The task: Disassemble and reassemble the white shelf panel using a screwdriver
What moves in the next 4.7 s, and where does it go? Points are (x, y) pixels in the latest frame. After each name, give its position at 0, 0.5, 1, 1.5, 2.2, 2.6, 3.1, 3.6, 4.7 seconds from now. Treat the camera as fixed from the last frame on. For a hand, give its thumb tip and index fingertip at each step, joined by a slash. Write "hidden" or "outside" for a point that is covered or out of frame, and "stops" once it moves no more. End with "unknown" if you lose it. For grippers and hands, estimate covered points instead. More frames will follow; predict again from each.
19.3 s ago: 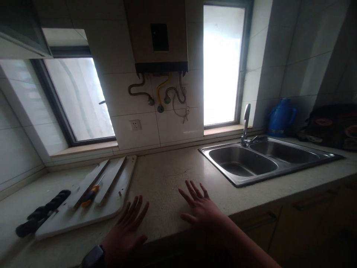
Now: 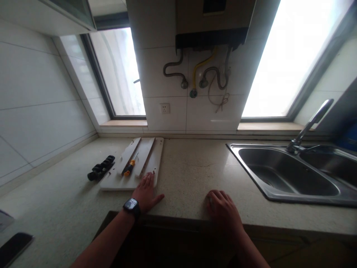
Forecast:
white shelf panel with two rails: (136, 164) (145, 174) (149, 186) (148, 186) (150, 186) (151, 188) (167, 189) (178, 185) (181, 179)
left hand: (163, 195)/(154, 174) (182, 222)/(172, 187) (181, 257)/(180, 210) (181, 233)/(180, 213) (176, 227)/(180, 216) (169, 235)/(176, 223) (151, 250)/(161, 239) (133, 227)/(143, 212) (144, 177)/(147, 172)
right hand: (210, 202)/(208, 200) (210, 202)/(208, 200) (211, 203)/(207, 200) (190, 185)/(186, 177) (172, 183)/(171, 170) (169, 187)/(173, 174) (176, 202)/(187, 187) (175, 212)/(185, 201) (230, 195)/(229, 187)

